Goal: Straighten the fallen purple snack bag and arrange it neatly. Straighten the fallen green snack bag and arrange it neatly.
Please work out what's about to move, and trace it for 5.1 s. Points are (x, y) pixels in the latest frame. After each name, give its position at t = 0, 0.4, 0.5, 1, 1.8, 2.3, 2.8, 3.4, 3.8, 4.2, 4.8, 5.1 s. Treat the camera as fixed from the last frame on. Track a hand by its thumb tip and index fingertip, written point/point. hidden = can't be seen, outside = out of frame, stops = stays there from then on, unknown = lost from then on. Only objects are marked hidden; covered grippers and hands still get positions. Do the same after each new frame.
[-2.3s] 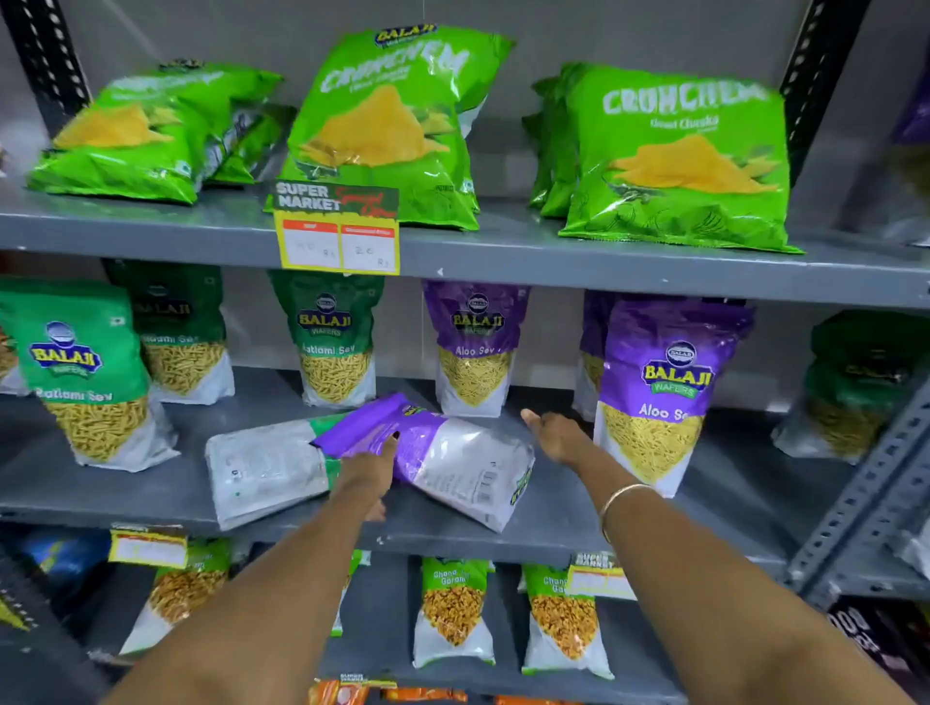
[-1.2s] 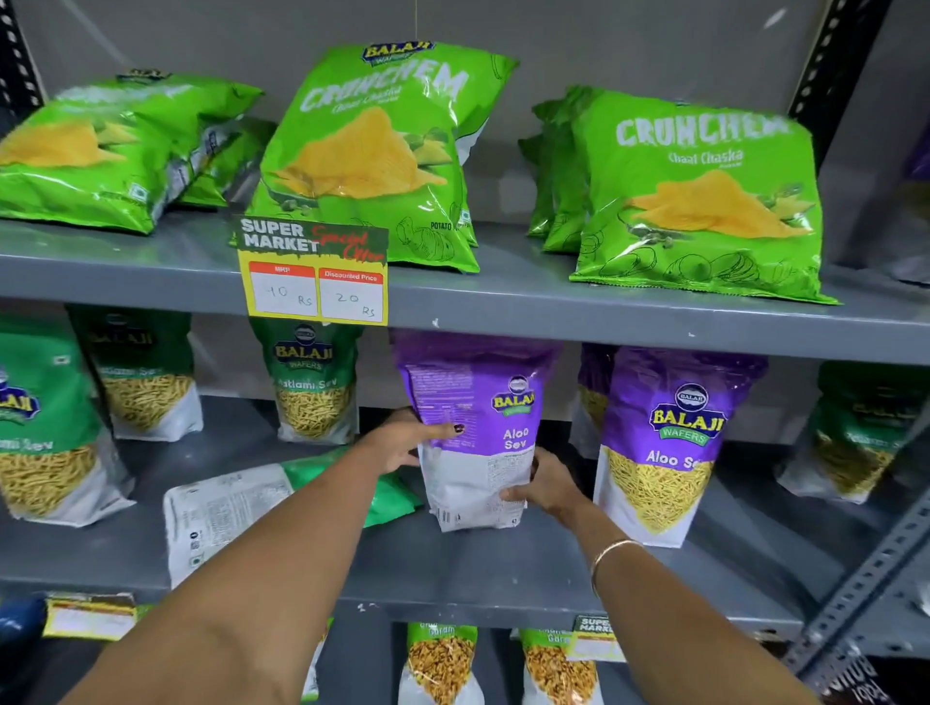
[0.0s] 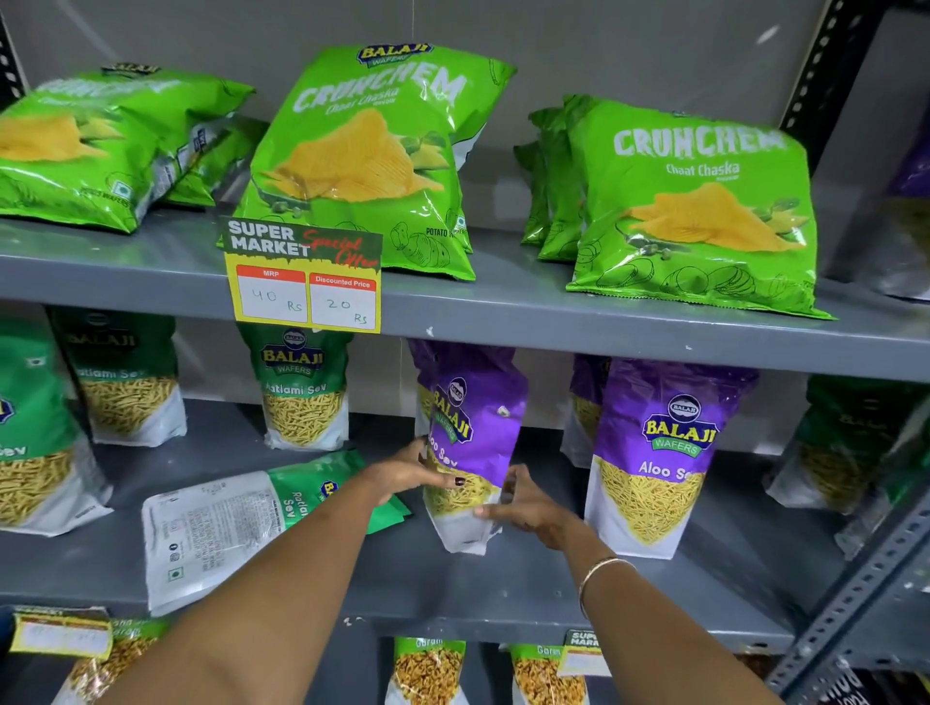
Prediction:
green Ratlami Sev snack bag: (262, 520) (262, 520) (262, 520) (262, 520) (212, 525) (218, 451) (236, 420) (239, 436) (243, 433) (264, 423) (255, 429) (255, 427)
left hand: (456, 489)/(437, 450) (446, 489)/(418, 457) (445, 491)/(418, 458) (413, 491)/(384, 463) (209, 502)/(201, 508) (200, 506)/(218, 476) (227, 495)/(226, 441) (207, 502)/(230, 457) (221, 501)/(237, 437) (239, 479)/(234, 443) (227, 496)/(218, 463) (112, 514)/(91, 523)
right hand: (478, 516)/(492, 482) (492, 507)/(491, 470) (485, 509)/(478, 467) (491, 531)/(500, 524) (285, 499)/(281, 508) (273, 428)/(298, 418) (275, 429)/(291, 405) (266, 501)/(280, 473) (256, 504)/(296, 465) (279, 488)/(318, 448) (278, 496)/(293, 470) (208, 546)/(233, 561)

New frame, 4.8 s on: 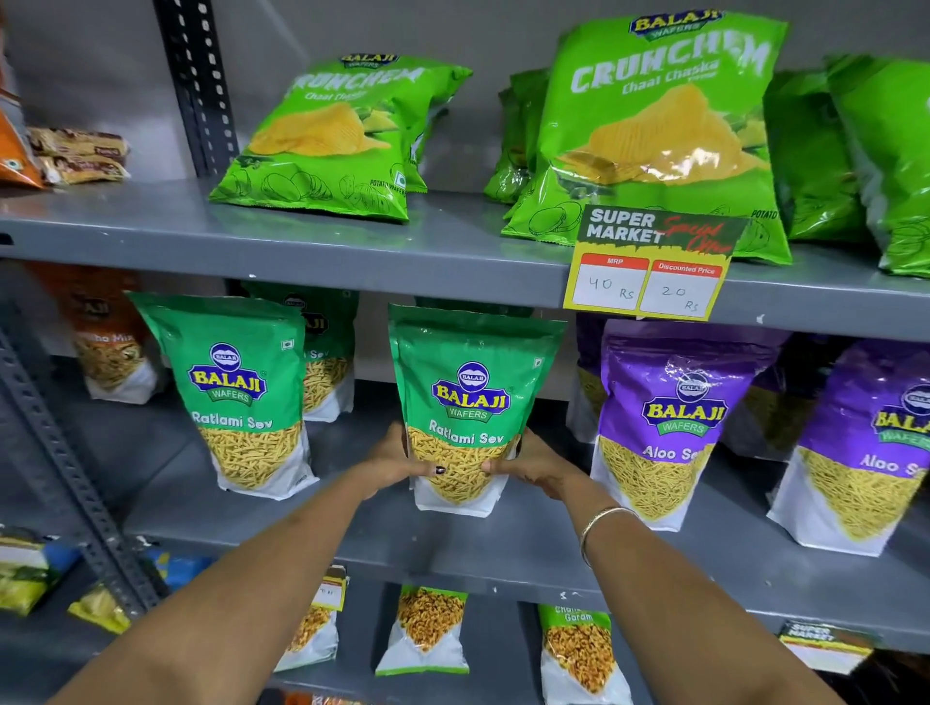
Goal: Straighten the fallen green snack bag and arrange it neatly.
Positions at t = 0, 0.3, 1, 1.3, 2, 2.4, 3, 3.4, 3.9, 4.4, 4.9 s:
green Ratlami Sev snack bag: (468, 410) (468, 408) (468, 408) (468, 408) (468, 408) (468, 408) (468, 408) (464, 424) (454, 446) (451, 447) (442, 449)
green Ratlami Sev snack bag: (237, 395) (237, 395) (247, 403) (233, 422) (246, 424) (254, 422) (216, 427) stops
left hand: (435, 472)/(411, 439) (341, 484)/(315, 490) (218, 474)/(209, 456) (197, 501)/(193, 476) (197, 501)/(206, 461) (179, 521)/(171, 512) (423, 495)/(394, 459) (428, 514)/(408, 492) (416, 540)/(396, 519) (405, 567)/(382, 553) (631, 524)/(575, 479)
right hand: (484, 473)/(485, 449) (434, 517)/(460, 533) (228, 473)/(262, 443) (211, 495)/(253, 461) (207, 495)/(252, 462) (227, 496)/(287, 472) (473, 488)/(519, 459) (467, 514)/(493, 475) (456, 539)/(490, 493) (476, 537)/(514, 507) (672, 506)/(707, 474)

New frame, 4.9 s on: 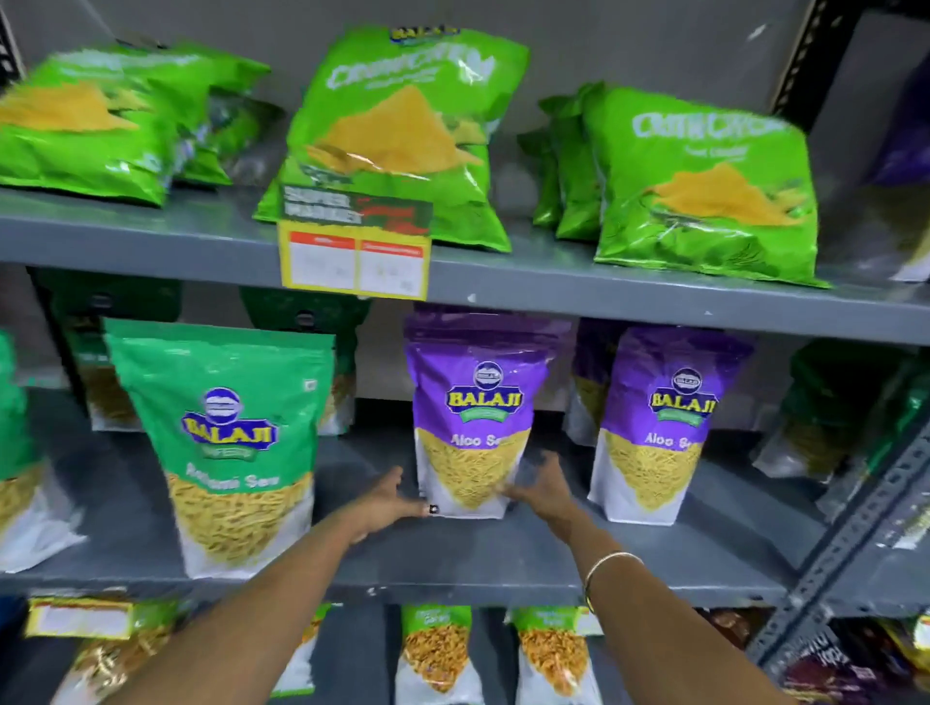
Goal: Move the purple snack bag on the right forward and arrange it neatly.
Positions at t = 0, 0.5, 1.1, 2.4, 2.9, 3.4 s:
purple Aloo Sev snack bag: (477, 417) (481, 437) (489, 463) (479, 460) stops
purple Aloo Sev snack bag: (666, 424) (666, 424) (666, 424) (656, 428) (687, 462) (694, 468)
left hand: (441, 512)/(405, 474) (466, 523)/(423, 504) (463, 546)/(424, 519) (628, 510)/(601, 480) (654, 550)/(628, 532) (673, 552)/(639, 534)
right hand: (492, 493)/(533, 461) (488, 525)/(503, 491) (498, 556)/(515, 513) (674, 511)/(670, 487) (707, 550)/(703, 523) (706, 556)/(700, 529)

